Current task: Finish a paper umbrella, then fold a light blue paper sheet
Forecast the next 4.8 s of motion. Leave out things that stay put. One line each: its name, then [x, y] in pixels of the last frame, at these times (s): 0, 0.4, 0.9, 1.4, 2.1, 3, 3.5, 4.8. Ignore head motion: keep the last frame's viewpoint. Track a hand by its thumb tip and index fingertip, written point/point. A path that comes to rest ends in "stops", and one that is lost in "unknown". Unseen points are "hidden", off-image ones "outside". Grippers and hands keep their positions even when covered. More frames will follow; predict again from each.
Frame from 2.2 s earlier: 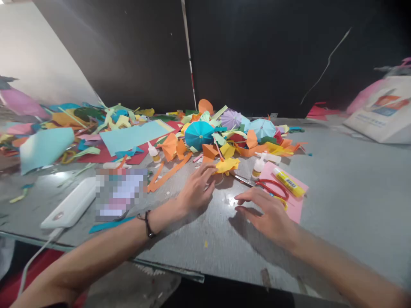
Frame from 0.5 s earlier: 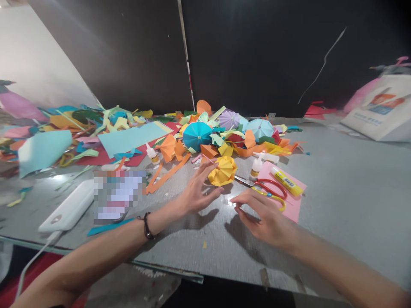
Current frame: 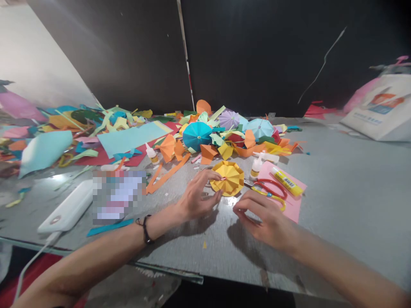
orange and yellow paper umbrella: [227, 178] [228, 178] [231, 168] [241, 169] [240, 183] [225, 172] [217, 161] [219, 166]
left hand: [220, 190]/[223, 181] [222, 194]/[225, 190] [215, 188]/[225, 184] [217, 177]/[222, 173] [220, 185]/[219, 186] [221, 180]/[219, 180] [220, 174]/[216, 179] [225, 187]/[224, 183]
right hand: [239, 211]/[236, 215] [234, 215]/[234, 216] [236, 211]/[232, 209] [240, 201]/[239, 205] [258, 184]/[252, 181] [258, 186]/[260, 183] [252, 193]/[249, 190] [239, 201]/[236, 202]

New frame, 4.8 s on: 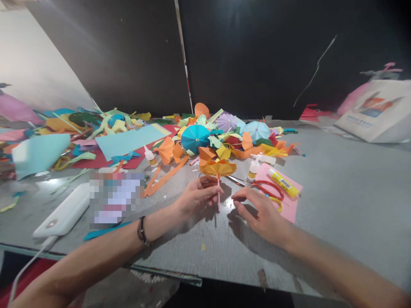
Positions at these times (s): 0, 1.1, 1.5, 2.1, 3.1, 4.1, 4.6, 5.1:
orange and yellow paper umbrella: [217, 169] [233, 184] [244, 181] [239, 181] [237, 177] [240, 181] [239, 179] [236, 176]
left hand: [223, 188]/[222, 184] [231, 203]/[226, 202] [237, 214]/[231, 214] [236, 211]/[229, 211] [235, 209]/[227, 209] [233, 212]/[231, 208] [231, 210]/[228, 209] [225, 200]/[224, 202]
right hand: [237, 202]/[233, 203] [231, 199]/[228, 197] [240, 190]/[237, 189] [233, 196]/[232, 206] [234, 195]/[230, 199] [236, 191]/[233, 202] [236, 192]/[231, 200] [234, 194]/[233, 205]

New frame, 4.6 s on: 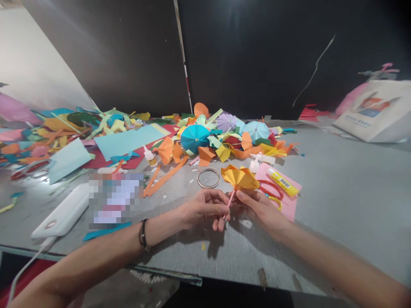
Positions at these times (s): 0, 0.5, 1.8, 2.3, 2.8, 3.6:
orange and yellow paper umbrella: [240, 179] [236, 175] [238, 182] [231, 140] [224, 141] [225, 147]
left hand: [231, 210]/[228, 208] [225, 200]/[224, 201] [236, 212]/[227, 209] [230, 211]/[227, 211] [229, 211]/[227, 213] [226, 197]/[225, 208]
right hand: [236, 191]/[231, 200] [234, 194]/[233, 205] [229, 202]/[232, 204] [222, 152]/[223, 155] [211, 154]/[213, 152] [240, 195]/[234, 186]

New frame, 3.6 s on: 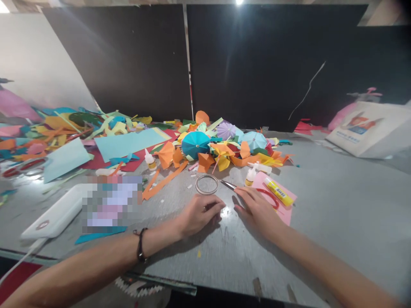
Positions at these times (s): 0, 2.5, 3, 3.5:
large light blue paper sheet: [128, 143] [128, 106] [197, 140] [240, 187]
left hand: [225, 204]/[223, 215] [135, 88]/[131, 97] [221, 179]/[216, 184] [246, 223]/[250, 223]
right hand: [238, 202]/[232, 194] [231, 215]/[227, 217] [241, 214]/[239, 185] unknown

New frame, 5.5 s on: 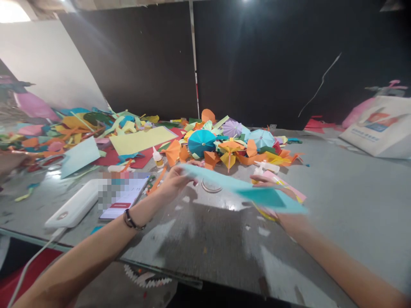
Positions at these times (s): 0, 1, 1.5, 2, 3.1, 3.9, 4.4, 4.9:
large light blue paper sheet: [241, 188] [230, 243] [236, 238] [237, 240] [253, 249] [266, 254] [263, 257] [257, 250]
left hand: [201, 174]/[199, 176] [217, 192]/[212, 193] [220, 198]/[221, 191] [217, 191]/[217, 191] [214, 195]/[208, 201] [213, 216]/[199, 212] [230, 220]/[213, 221] [226, 210]/[217, 211]
right hand: [257, 194]/[255, 191] [241, 208]/[234, 211] [242, 206]/[239, 204] [245, 197]/[242, 202] [246, 199]/[243, 202] [245, 204]/[244, 210] [240, 213]/[243, 219] [247, 224]/[258, 230]

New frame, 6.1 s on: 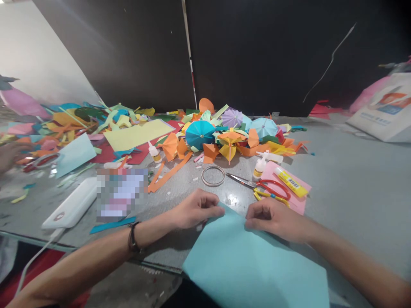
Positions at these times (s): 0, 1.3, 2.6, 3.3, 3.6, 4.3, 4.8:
large light blue paper sheet: [254, 267] [235, 278] [241, 275] [253, 273] [253, 271] [255, 265] [253, 264]
left hand: [230, 212]/[210, 216] [231, 237]/[207, 236] [231, 231]/[208, 230] [231, 217]/[212, 224] [231, 216]/[211, 222] [232, 211]/[213, 218] [229, 210]/[212, 217]
right hand: [242, 225]/[251, 231] [248, 205]/[248, 201] [252, 192]/[250, 194] [238, 228]/[246, 238] [239, 224]/[243, 230] [241, 231]/[252, 232] [241, 231]/[250, 235]

